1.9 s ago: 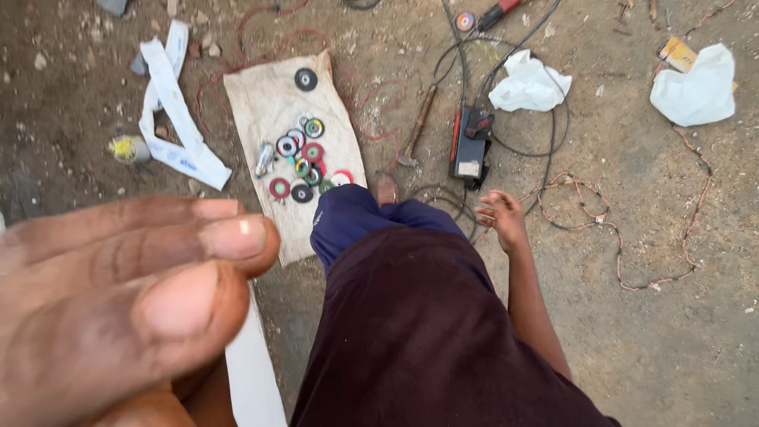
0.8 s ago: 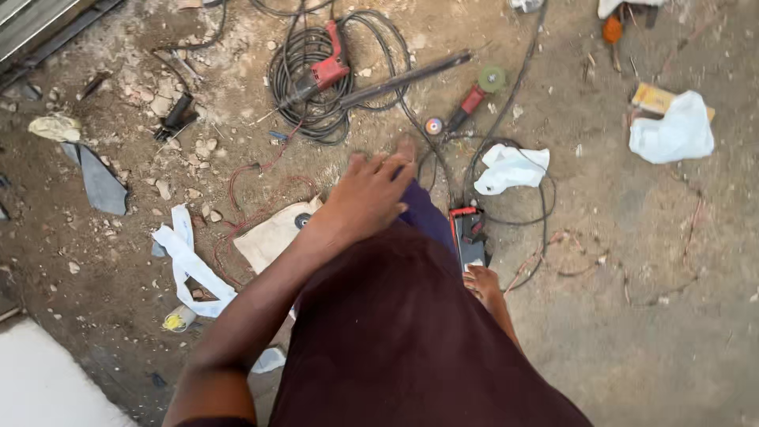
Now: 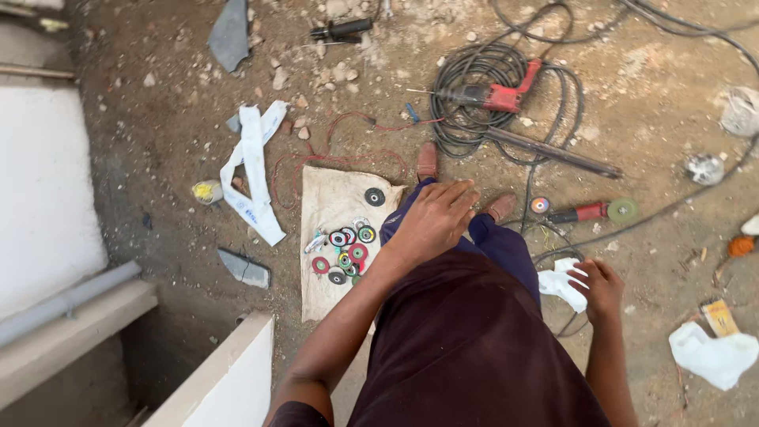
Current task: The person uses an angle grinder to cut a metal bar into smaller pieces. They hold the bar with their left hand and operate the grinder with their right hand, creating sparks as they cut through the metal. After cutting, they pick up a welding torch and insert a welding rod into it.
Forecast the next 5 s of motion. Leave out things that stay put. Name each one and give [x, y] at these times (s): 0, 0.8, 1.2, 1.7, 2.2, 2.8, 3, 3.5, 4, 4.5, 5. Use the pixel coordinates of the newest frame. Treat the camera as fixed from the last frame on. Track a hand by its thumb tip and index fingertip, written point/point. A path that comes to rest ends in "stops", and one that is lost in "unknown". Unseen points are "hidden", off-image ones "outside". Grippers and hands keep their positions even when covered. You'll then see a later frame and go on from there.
red angle grinder with green disc: [591, 212] [591, 212] [591, 212] [591, 212] [513, 164] [487, 139] [478, 144] [477, 136] [475, 127] [468, 127] [457, 131]
long steel angle bar: [554, 152] [554, 152] [554, 152] [554, 152] [554, 152] [554, 152] [554, 152] [554, 152] [333, 144] stops
left hand: [465, 211]/[471, 189] [336, 241]/[333, 233] [357, 222]/[358, 207] [379, 209]/[380, 197] [396, 193]/[393, 185] [462, 178]/[459, 150] [460, 179]/[450, 159] [458, 182]/[444, 160] [375, 170]/[369, 157] [362, 184]/[361, 181] [364, 182]/[361, 179]
right hand: [583, 259]/[580, 257] [376, 262]/[389, 239] [448, 262]/[471, 245] [462, 224]/[474, 209] [490, 170]/[509, 166] [438, 134]/[437, 123] [438, 144]/[444, 133] [434, 144]/[445, 127] [440, 142]/[445, 117] [438, 142]/[446, 115] [432, 143]/[437, 116]

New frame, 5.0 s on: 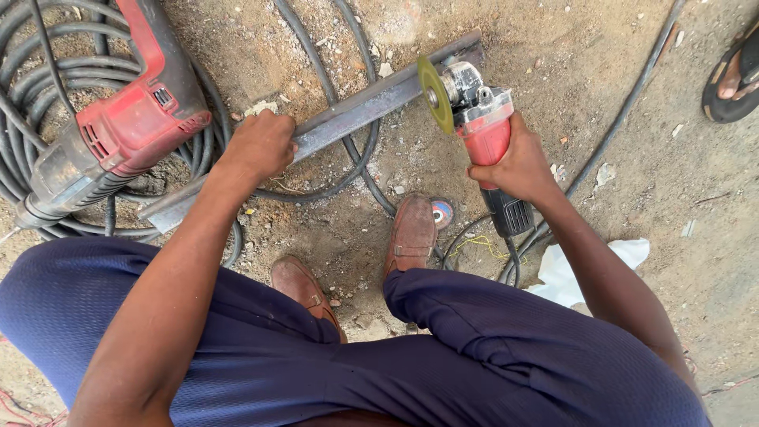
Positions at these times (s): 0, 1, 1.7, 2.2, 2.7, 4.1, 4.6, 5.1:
red angle grinder with green disc: [486, 140] [480, 136] [487, 132] [478, 132] [477, 133] [469, 141] [484, 130] [479, 139]
left hand: [293, 149]/[284, 136] [298, 150]/[286, 137] [296, 149]/[292, 132] stops
right hand: [471, 170]/[497, 119] [468, 168]/[485, 116] [478, 162]/[502, 108] [473, 162]/[497, 111] [472, 163]/[494, 113] [471, 165]/[499, 109] stops

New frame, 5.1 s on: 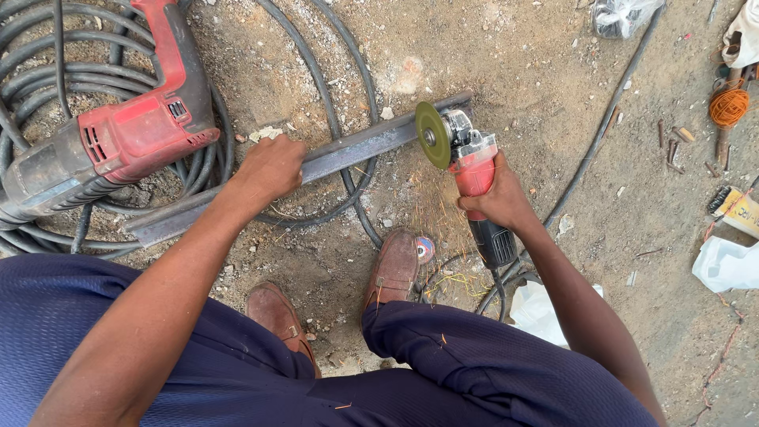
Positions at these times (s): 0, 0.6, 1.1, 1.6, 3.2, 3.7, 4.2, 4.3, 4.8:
red angle grinder with green disc: [474, 176] [474, 173] [473, 170] [501, 169] hidden hidden hidden [527, 98] [532, 112]
long steel angle bar: [304, 167] [302, 167] [304, 169] [321, 171] hidden hidden hidden [404, 83] [404, 83]
left hand: [295, 171]/[295, 161] [296, 166]/[301, 156] [295, 168]/[295, 159] [302, 186]/[303, 181] unknown
right hand: [459, 202]/[481, 157] [458, 202]/[479, 156] [464, 201]/[486, 159] [477, 194]/[498, 150] unknown

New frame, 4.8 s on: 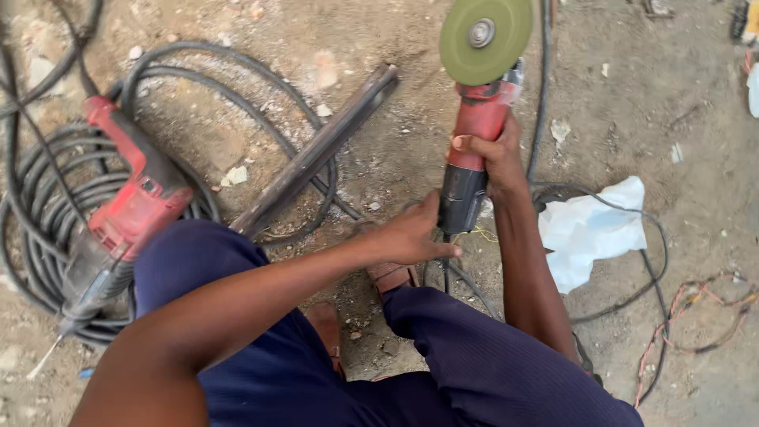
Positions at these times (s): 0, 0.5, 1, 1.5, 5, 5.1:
red angle grinder with green disc: [482, 116] [490, 134] [489, 133] [529, 131] hidden hidden
left hand: [458, 246]/[436, 187] [463, 246]/[447, 200] [463, 245]/[443, 190] [489, 248]/[476, 179] [567, 327]/[571, 275] [576, 323]/[581, 268]
right hand: [457, 143]/[476, 108] [464, 149]/[486, 121] [463, 152]/[481, 125] [495, 147]/[512, 124] [542, 268]/[548, 219] [548, 245]/[557, 200]

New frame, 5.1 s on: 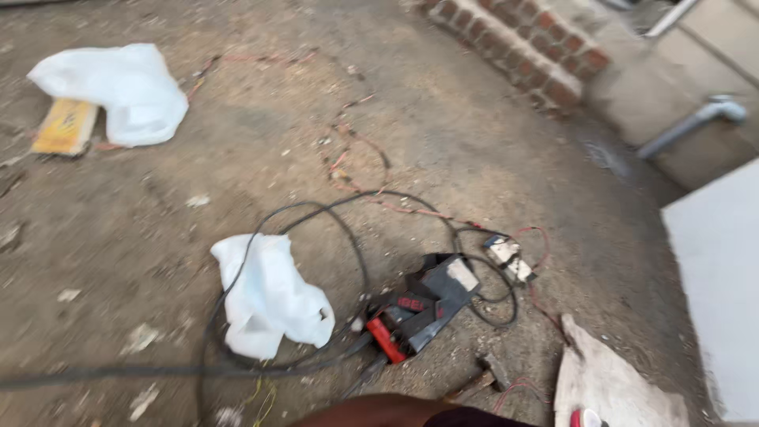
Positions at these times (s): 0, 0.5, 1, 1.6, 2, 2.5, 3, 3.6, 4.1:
left hand: [273, 380]/[215, 370] outside outside outside outside outside outside outside outside
right hand: outside/[110, 405] outside outside outside outside outside outside outside outside

